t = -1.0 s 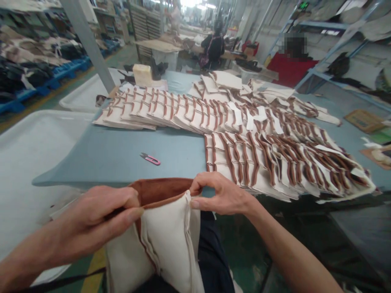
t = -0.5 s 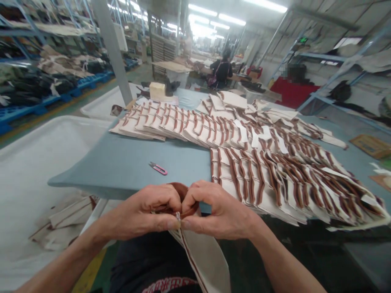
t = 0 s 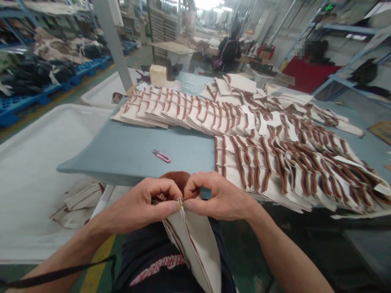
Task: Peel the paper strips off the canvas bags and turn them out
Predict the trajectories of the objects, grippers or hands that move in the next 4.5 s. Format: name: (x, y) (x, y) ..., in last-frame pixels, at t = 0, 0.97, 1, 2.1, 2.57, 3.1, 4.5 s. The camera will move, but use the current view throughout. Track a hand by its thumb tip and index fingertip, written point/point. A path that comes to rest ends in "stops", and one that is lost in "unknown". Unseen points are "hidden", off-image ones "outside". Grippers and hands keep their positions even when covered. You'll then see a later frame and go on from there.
cream canvas bag with brown lining: (192, 232) (192, 231) (192, 232) (189, 234) (191, 233) (191, 233) (184, 232)
left hand: (178, 207)/(172, 212) (187, 206)/(177, 213) (186, 206)/(177, 213) (183, 209)/(172, 221) (177, 207)/(174, 214) (181, 206)/(174, 218) (172, 210)/(163, 222)
right hand: (183, 205)/(191, 206) (189, 199)/(193, 203) (189, 199)/(192, 203) (182, 211)/(189, 212) (185, 208)/(193, 207) (188, 202)/(187, 206) (183, 204)/(181, 207)

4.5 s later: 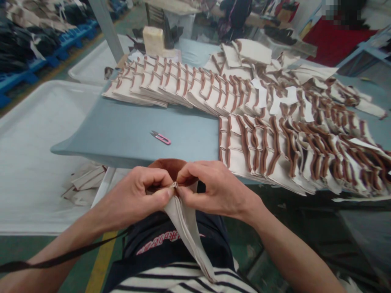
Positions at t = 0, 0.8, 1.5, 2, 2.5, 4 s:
cream canvas bag with brown lining: (184, 216) (181, 219) (181, 219) (184, 222) stops
left hand: (171, 194)/(162, 205) (168, 192)/(161, 204) (173, 193)/(171, 208) (174, 200)/(168, 216) (170, 202)/(168, 216) (171, 201)/(172, 215)
right hand: (183, 187)/(181, 190) (179, 191)/(180, 196) (179, 191)/(179, 197) (177, 202)/(174, 203) (179, 203)/(177, 209) (189, 195)/(187, 203)

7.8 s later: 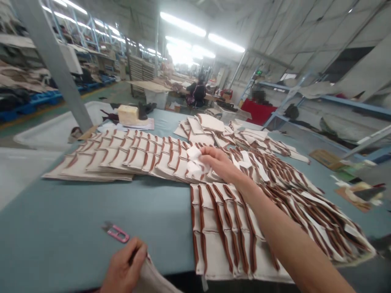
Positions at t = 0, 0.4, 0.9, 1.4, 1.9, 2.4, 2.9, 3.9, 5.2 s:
white paper strip: (195, 154) outside outside outside outside outside outside outside hidden
right hand: (197, 161)/(197, 161) outside outside outside outside outside outside outside outside

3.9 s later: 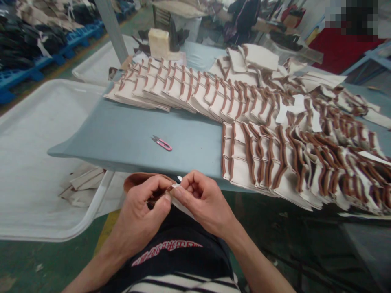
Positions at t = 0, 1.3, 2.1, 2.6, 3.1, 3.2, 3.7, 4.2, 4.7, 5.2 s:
cream canvas bag with brown lining: (171, 199) (163, 237) (159, 227) (168, 232) (164, 228) (165, 223) (165, 223) (162, 228) (163, 227) (168, 233)
white paper strip: (182, 200) (181, 258) (171, 260) (162, 265) (165, 268) (162, 265) (164, 267) (162, 284) stops
left hand: (168, 193)/(174, 198) (162, 223)/(169, 227) (157, 208)/(164, 214) (156, 218)/(171, 220) unknown
right hand: (167, 188)/(182, 194) (189, 184)/(183, 183) (165, 212)/(179, 215) (169, 217)/(175, 217) (180, 220)/(179, 225) (177, 217)/(178, 225) (175, 227)/(181, 234) (164, 238)/(173, 244) (172, 226)/(176, 244) (173, 229)/(176, 241)

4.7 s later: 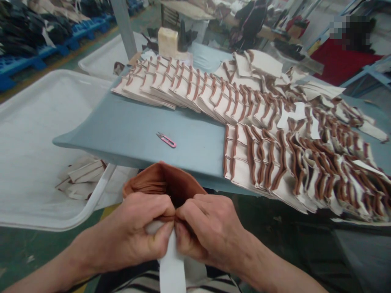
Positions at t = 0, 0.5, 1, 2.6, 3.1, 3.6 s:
cream canvas bag with brown lining: (171, 216) (176, 222) (175, 229) (172, 229) (166, 236) (155, 230)
white paper strip: (172, 265) (170, 266) (173, 273) (169, 281) (168, 275) (148, 208)
left hand: (165, 212)/(156, 232) (171, 211)/(162, 228) (179, 219)/(152, 238) (168, 237)/(138, 246) unknown
right hand: (180, 215)/(183, 232) (181, 218)/(183, 230) (191, 224)/(194, 236) (167, 253)/(182, 246) (194, 203)/(181, 204) (195, 164)/(188, 179)

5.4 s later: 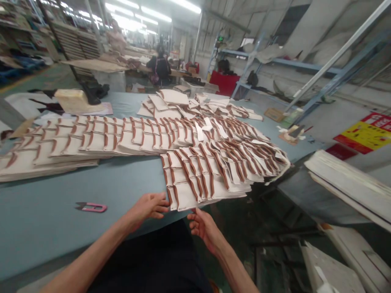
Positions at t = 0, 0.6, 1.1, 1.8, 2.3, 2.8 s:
cream canvas bag with brown lining: (171, 186) (176, 191) (135, 227) (132, 262) outside outside
left hand: (172, 193)/(167, 202) (163, 195)/(154, 202) (131, 216)/(133, 216) (105, 261)/(104, 256) (118, 272)/(122, 278) outside
right hand: (194, 207)/(190, 213) (208, 184)/(207, 195) (171, 230)/(177, 220) (150, 269)/(154, 284) (133, 274)/(147, 282) outside/(126, 289)

